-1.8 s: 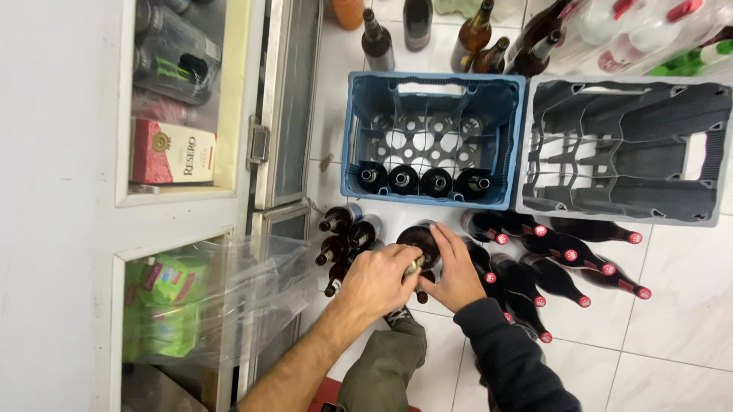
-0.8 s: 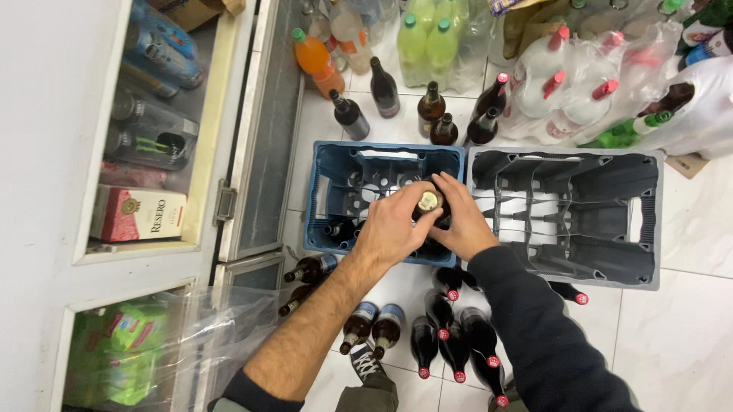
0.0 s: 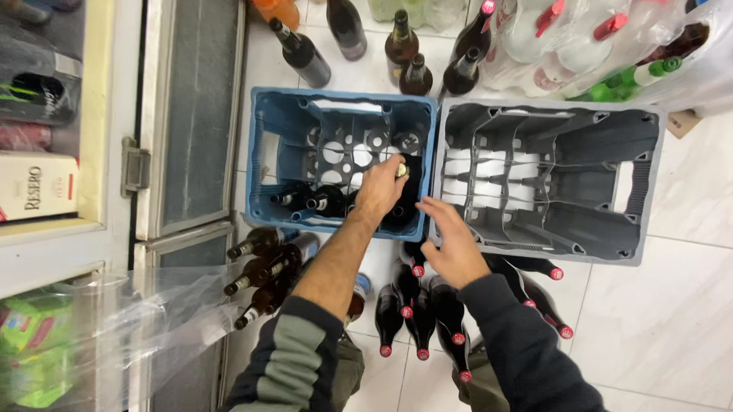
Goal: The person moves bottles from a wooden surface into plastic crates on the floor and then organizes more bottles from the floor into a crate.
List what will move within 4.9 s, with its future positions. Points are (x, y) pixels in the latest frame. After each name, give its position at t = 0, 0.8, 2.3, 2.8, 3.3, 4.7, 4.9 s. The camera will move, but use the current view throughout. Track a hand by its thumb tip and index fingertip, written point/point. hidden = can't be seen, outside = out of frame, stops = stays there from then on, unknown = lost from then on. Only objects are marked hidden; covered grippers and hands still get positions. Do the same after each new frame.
open brown beer bottle: (356, 299) (356, 299) (314, 295) (332, 228) (342, 191) (367, 173) (364, 170)
left hand: (405, 178)/(403, 163) (340, 267)/(336, 253) (299, 336)/(291, 291) (324, 248)/(306, 205) (335, 193)/(325, 162) (364, 181)/(365, 167) (357, 192)/(347, 168)
right hand: (431, 244)/(417, 204) (377, 314)/(359, 286) (301, 314)/(314, 259) (295, 274)/(334, 203) (322, 224)/(353, 153) (361, 333)/(358, 317) (357, 333)/(353, 315)

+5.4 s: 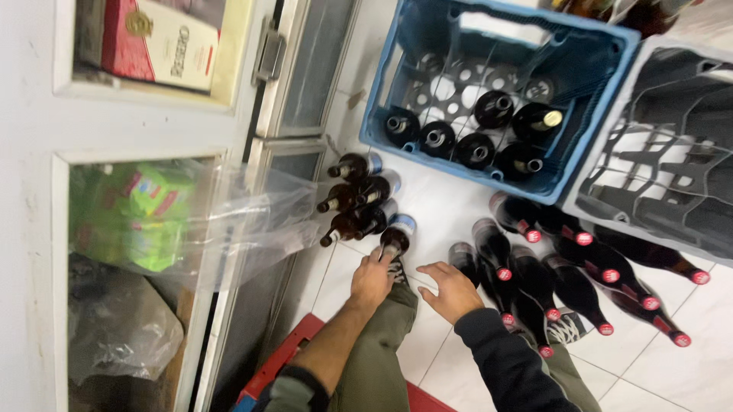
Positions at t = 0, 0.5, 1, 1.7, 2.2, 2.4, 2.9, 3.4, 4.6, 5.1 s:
open brown beer bottle with blue label: (396, 237) (404, 245) (418, 255) (481, 160) (492, 117) (495, 105) (490, 74) (465, 92) (451, 98) (451, 98)
left hand: (393, 275)/(391, 255) (396, 263)/(402, 254) (414, 282)/(416, 249) (538, 167)/(504, 75) (541, 63)/outside (549, 41)/outside (503, 69)/(494, 44) (470, 97)/(466, 79) (371, 243)/(364, 223) (378, 238)/(376, 228)
right hand: (421, 289)/(418, 270) (415, 286)/(416, 255) (408, 275)/(419, 221) (434, 189)/(506, 128) (456, 188)/(535, 98) (459, 177)/(530, 97) (485, 228)/(491, 204) (473, 226)/(477, 204) (404, 282)/(399, 263) (403, 287)/(399, 269)

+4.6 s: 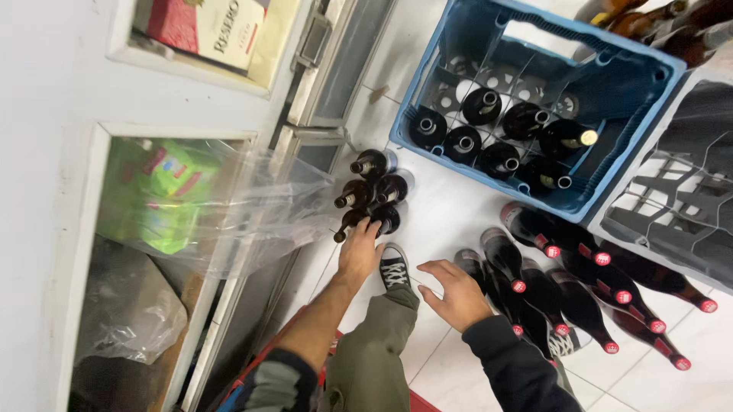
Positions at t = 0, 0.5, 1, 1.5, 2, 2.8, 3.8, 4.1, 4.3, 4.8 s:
open dark brown beer bottle: (386, 217) (388, 224) (444, 261) (537, 251) (576, 262) (449, 46) (446, 87) stops
left hand: (383, 244)/(379, 223) (389, 239)/(388, 229) (445, 285)/(447, 259) (633, 243)/(623, 169) (707, 184)/(655, 103) (470, 18)/outside (456, 98)/(454, 84) (456, 97)/(458, 85) (453, 109)/(443, 77) (352, 240)/(336, 225)
right hand: (421, 288)/(417, 268) (417, 292)/(414, 273) (441, 292)/(452, 231) (490, 290)/(531, 198) (553, 295)/(573, 184) (459, 187)/(481, 130) (457, 253)/(456, 232) (462, 256)/(461, 235) (458, 254)/(457, 234) (384, 276)/(377, 252)

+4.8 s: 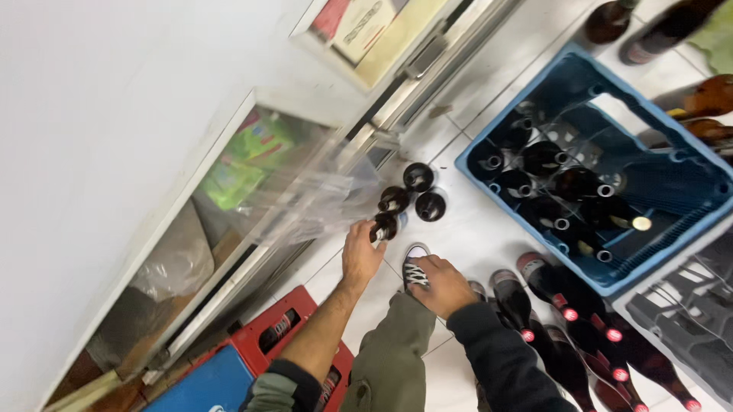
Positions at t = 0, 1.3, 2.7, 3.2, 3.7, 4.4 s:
open brown beer bottle: (384, 227) (474, 276) (709, 116) (639, 114) (591, 126) (584, 121)
left hand: (385, 242)/(374, 223) (488, 294)/(483, 248) outside (657, 127)/(655, 106) (591, 134)/(596, 124) (550, 148)/(558, 137)
right hand: (412, 287)/(411, 262) (454, 312)/(483, 233) (571, 273)/(589, 237) (559, 280)/(566, 256) (557, 287)/(560, 265) (525, 285)/(527, 263)

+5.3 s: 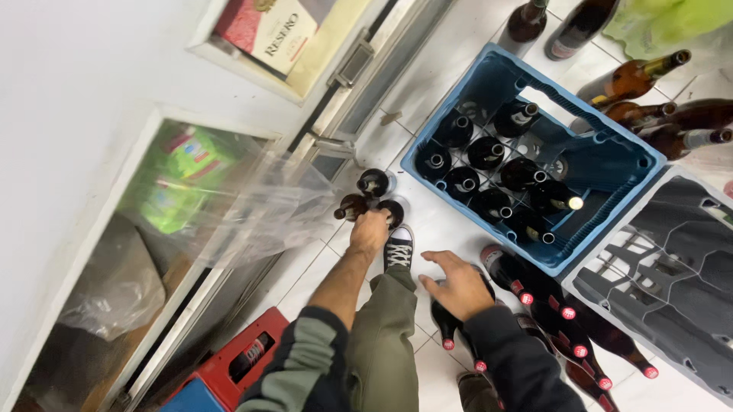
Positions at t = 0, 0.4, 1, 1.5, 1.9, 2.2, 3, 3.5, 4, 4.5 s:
brown Quilmes beer bottle: (389, 213) (398, 251) (497, 254) (581, 221) outside (648, 144) (552, 149) stops
brown Quilmes beer bottle: (352, 207) (352, 207) (352, 207) (352, 207) (352, 207) (352, 207) (352, 207) (352, 207) (354, 213) (352, 223)
left hand: (385, 224)/(389, 215) (390, 253)/(394, 235) (544, 142)/(542, 129) outside/(680, 77) outside (661, 148)/(657, 124) (555, 162)/(558, 150) (419, 201)/(423, 192) (349, 225)/(352, 213) (346, 236)/(349, 227)
right hand: (423, 279)/(423, 256) (418, 288)/(429, 226) (439, 274)/(488, 179) (506, 250)/(556, 167) (625, 206)/(685, 161) (568, 240)/(593, 210) (557, 273)/(559, 253) (482, 262)/(479, 239) (395, 267)/(392, 251) (363, 257)/(362, 230)

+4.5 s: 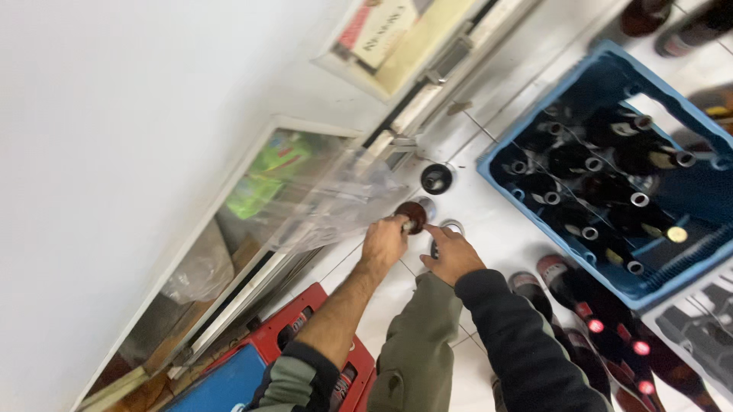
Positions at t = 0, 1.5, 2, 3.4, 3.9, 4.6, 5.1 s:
brown Quilmes beer bottle: (412, 216) (707, 166) outside (599, 95) (586, 93) stops
open brown beer bottle: (436, 179) (436, 179) hidden hidden hidden (437, 178) (442, 194)
left hand: (405, 229)/(408, 220) outside outside (596, 110)/(597, 97) (586, 107)/(587, 93) (437, 189)/(436, 176) (443, 208)/(441, 189)
right hand: (424, 255)/(424, 227) (606, 210)/(689, 116) (707, 149)/outside (533, 251)/(535, 232) (522, 247)/(527, 231) (450, 239)/(451, 221) (446, 241)/(464, 180)

